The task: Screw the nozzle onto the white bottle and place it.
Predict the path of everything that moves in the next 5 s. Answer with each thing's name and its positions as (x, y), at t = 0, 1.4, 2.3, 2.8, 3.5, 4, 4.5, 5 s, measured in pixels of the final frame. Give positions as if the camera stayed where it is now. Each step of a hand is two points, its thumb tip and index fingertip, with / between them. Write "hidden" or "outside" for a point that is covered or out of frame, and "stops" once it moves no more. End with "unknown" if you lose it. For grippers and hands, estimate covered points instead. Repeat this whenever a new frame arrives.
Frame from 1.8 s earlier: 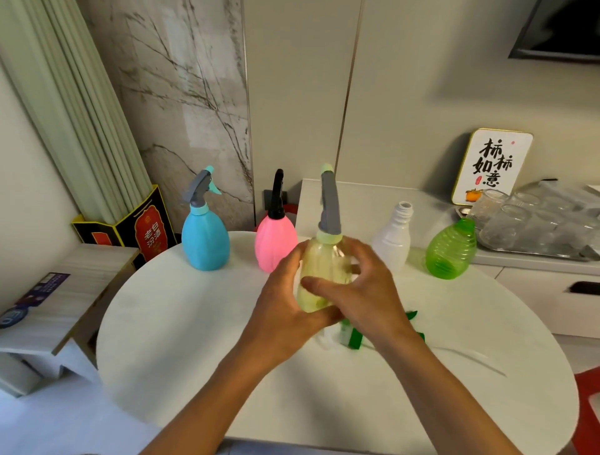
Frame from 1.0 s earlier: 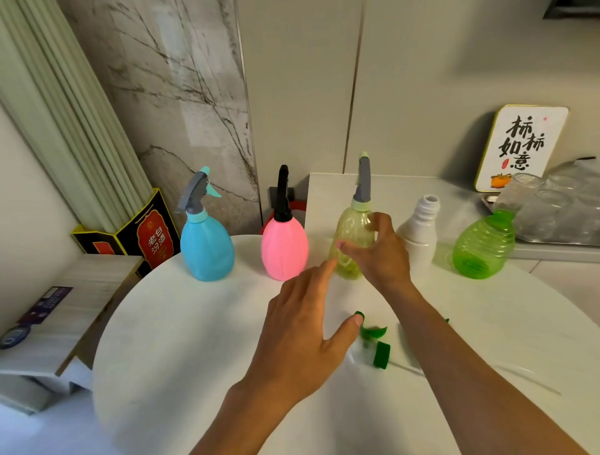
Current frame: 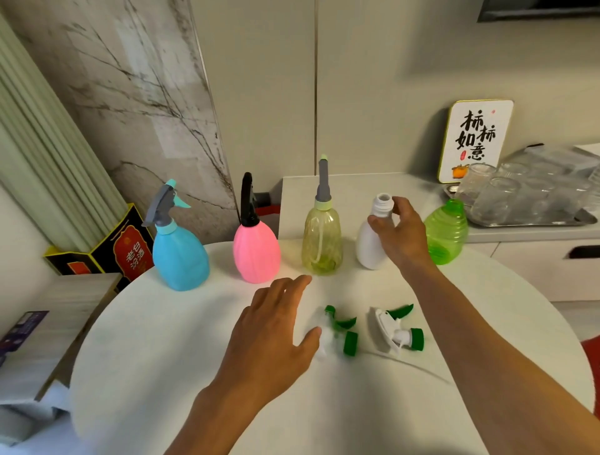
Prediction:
white bottle: (373, 236) (259, 329) (272, 331) (264, 338) (266, 353) (272, 349) (277, 350) (279, 349)
clear spray nozzle with green trigger: (334, 336) (423, 231) (351, 276) (342, 296) (351, 324) (350, 323) (359, 323) (359, 322)
left hand: (321, 321)/(308, 269) (276, 356)/(264, 297) (289, 359)/(274, 300) (269, 372)/(264, 305) (274, 381)/(277, 315) stops
right hand: (371, 218)/(385, 203) (402, 253)/(414, 243) (327, 307)/(356, 251) (322, 321)/(344, 267) (326, 341)/(329, 307) (323, 342)/(329, 289) (324, 329)/(332, 294) (323, 324)/(332, 294)

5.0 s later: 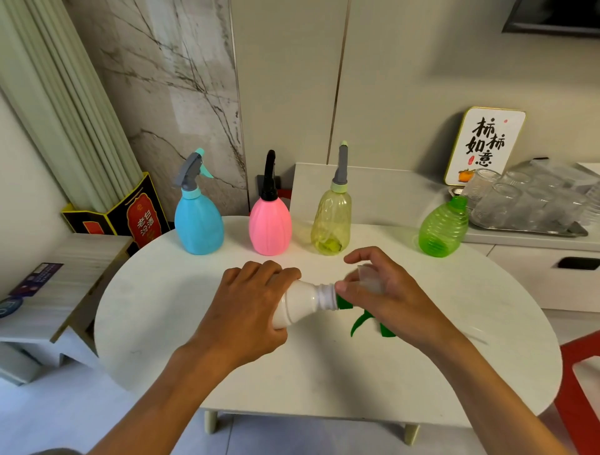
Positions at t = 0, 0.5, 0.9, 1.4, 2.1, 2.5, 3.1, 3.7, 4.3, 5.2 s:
white bottle: (295, 302) (300, 309) (320, 330) (320, 343) (335, 330) (343, 319) (346, 341) (347, 333) (368, 256) (386, 223)
clear spray nozzle with green trigger: (367, 286) (376, 311) (373, 229) (384, 226) (367, 231) (372, 223) (403, 242) (397, 240) (414, 173) (406, 166)
left hand: (284, 335)/(292, 277) (299, 339)/(304, 278) (325, 343)/(347, 298) (327, 340)/(354, 316) (362, 352)/(350, 304) (370, 342)/(354, 296) (363, 367)/(366, 311) (365, 360)/(362, 304) (344, 282)/(321, 241) (331, 280)/(326, 252)
right hand: (335, 285)/(345, 262) (364, 253)/(350, 257) (370, 259)/(335, 244) (378, 253)/(345, 238) (359, 254)/(344, 249) (360, 244)/(348, 239) (355, 267)/(368, 279) (346, 269)/(365, 280) (371, 224)/(379, 209) (380, 205)/(394, 203)

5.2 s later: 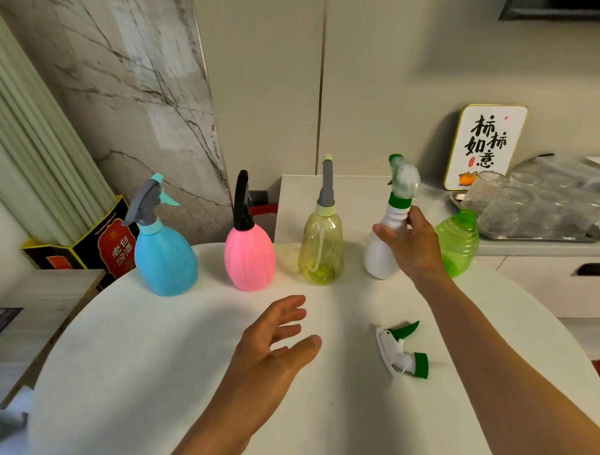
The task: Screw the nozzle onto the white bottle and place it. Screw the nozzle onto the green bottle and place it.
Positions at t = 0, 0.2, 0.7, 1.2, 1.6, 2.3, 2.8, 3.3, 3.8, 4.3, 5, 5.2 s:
green ribbed bottle: (457, 243) (457, 243) (457, 243) (457, 243) (453, 242) (495, 235) (381, 383) (295, 355) (288, 360) (292, 358) (308, 345) (313, 348)
white spray nozzle with green trigger: (398, 353) (398, 353) (398, 353) (398, 353) (398, 353) (398, 353) (398, 353) (398, 353) (396, 351) (474, 242) (517, 254) (501, 259)
left hand: (319, 334)/(311, 298) (315, 333)/(312, 302) (313, 331)/(310, 302) (306, 333)/(310, 308) (313, 332)/(318, 307) (314, 339)/(319, 314) (359, 410)/(318, 288) (328, 382)/(306, 300) (330, 384)/(302, 302) (333, 385)/(304, 300) (329, 385)/(298, 297) (331, 389)/(304, 296)
right hand: (376, 226)/(392, 221) (376, 229)/(392, 224) (383, 234)/(419, 208) (447, 237)/(505, 208) (436, 240)/(469, 217) (470, 229)/(512, 208) (382, 375)/(398, 302) (407, 336)/(387, 314) (415, 368)/(399, 342) (486, 278)/(496, 256) (505, 275)/(517, 232) (488, 287)/(502, 233)

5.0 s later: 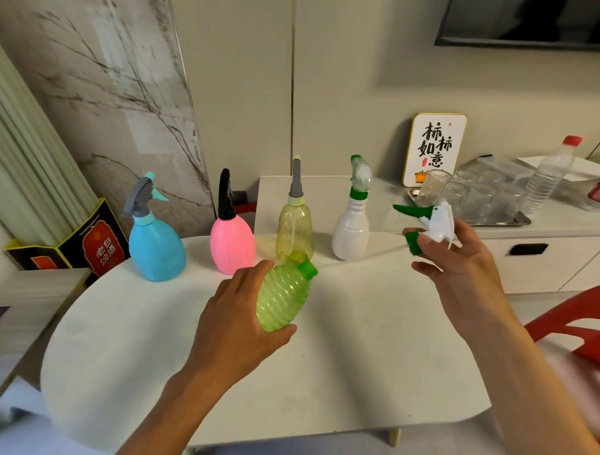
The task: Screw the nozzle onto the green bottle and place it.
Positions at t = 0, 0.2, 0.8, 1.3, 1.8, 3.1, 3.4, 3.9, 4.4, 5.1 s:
green ribbed bottle: (281, 296) (285, 299) (294, 306) (298, 313) (297, 313) (298, 310) (301, 313) (303, 313) (316, 329) (321, 336)
white spray nozzle with green trigger: (434, 225) (421, 228) (357, 262) (364, 270) (358, 261) (357, 286) (359, 290) (357, 291) (349, 248) (354, 246)
left hand: (299, 329)/(273, 265) (300, 332)/(278, 264) (305, 340)/(288, 268) (307, 349)/(296, 275) (310, 349)/(293, 274) (304, 343)/(294, 274) (302, 347)/(294, 278) (308, 347)/(299, 277) (335, 353)/(329, 300) (335, 358)/(335, 308)
right hand: (420, 237)/(433, 209) (406, 245)/(420, 209) (346, 285)/(348, 243) (350, 293)/(350, 265) (342, 285)/(340, 242) (338, 304)/(335, 278) (340, 302)/(338, 287) (339, 288)/(339, 282) (356, 264)/(329, 262) (354, 261)/(321, 256)

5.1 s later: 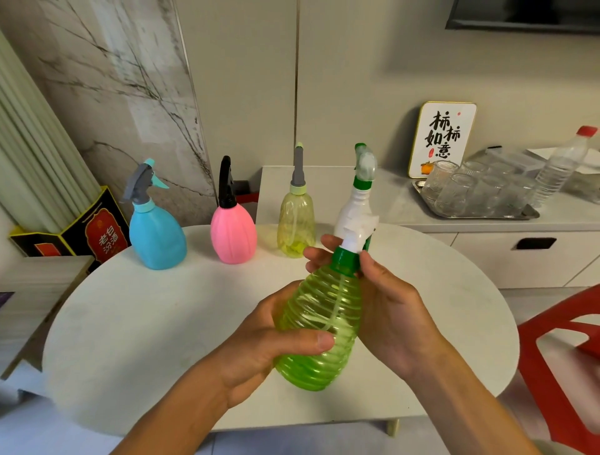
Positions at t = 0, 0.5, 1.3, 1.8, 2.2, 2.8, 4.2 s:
green ribbed bottle: (321, 326) (321, 323) (321, 302) (334, 313) (337, 324) (347, 325) (408, 236)
white spray nozzle with green trigger: (356, 235) (361, 236) (370, 222) (393, 225) (401, 238) (406, 240) (458, 162)
left hand: (334, 348)/(335, 299) (342, 351)/(333, 291) (341, 348)/(321, 277) (346, 370)/(335, 285) (343, 378)/(337, 290) (363, 381)/(342, 295) (330, 299)/(328, 290)
right hand: (356, 251)/(322, 245) (352, 256)/(328, 249) (365, 253)/(347, 241) (380, 250)/(367, 244) (379, 242)/(372, 277) (364, 253)/(387, 282) (401, 208)/(426, 194)

